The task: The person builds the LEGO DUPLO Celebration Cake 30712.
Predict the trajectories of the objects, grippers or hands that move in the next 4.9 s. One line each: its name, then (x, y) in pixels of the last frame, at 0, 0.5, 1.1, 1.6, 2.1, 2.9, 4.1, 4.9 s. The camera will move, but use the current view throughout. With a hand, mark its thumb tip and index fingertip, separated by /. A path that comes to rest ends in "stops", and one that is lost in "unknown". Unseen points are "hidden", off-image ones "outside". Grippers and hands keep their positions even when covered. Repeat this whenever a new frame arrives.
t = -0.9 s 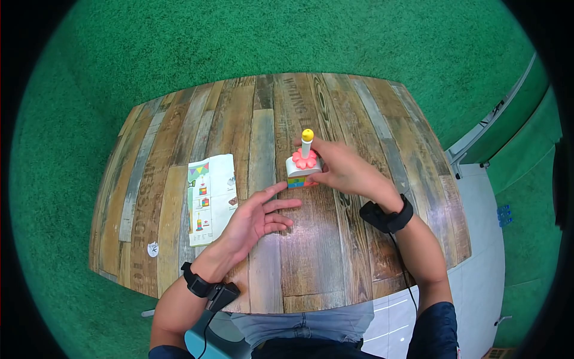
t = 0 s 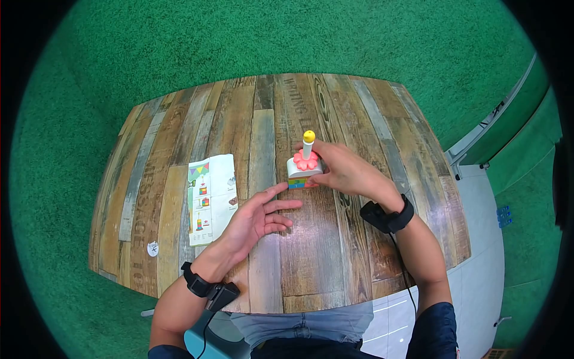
left hand: (271, 186)/(288, 185) (270, 186)/(288, 186) (262, 184)/(275, 199) (259, 179)/(243, 205) (265, 187)/(243, 215) unknown
right hand: (313, 179)/(301, 145) (310, 184)/(303, 150) (340, 186)/(328, 137) (362, 330)/(353, 300) (368, 350)/(368, 345) (360, 352)/(361, 341) (367, 342)/(367, 342) (362, 346)/(370, 340)

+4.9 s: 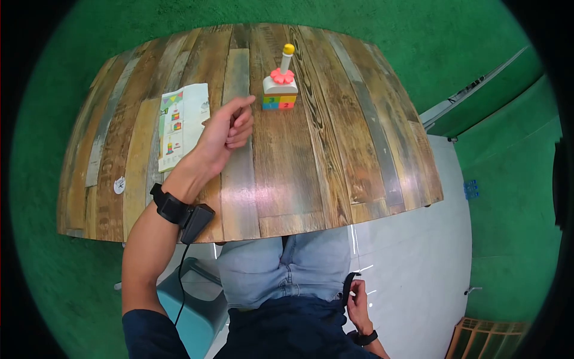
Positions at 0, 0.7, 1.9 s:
flat black device: (347, 288) (351, 288) (390, 289)
right hand: (343, 292)/(351, 284) (345, 298)/(347, 301) (412, 303)/(411, 296)

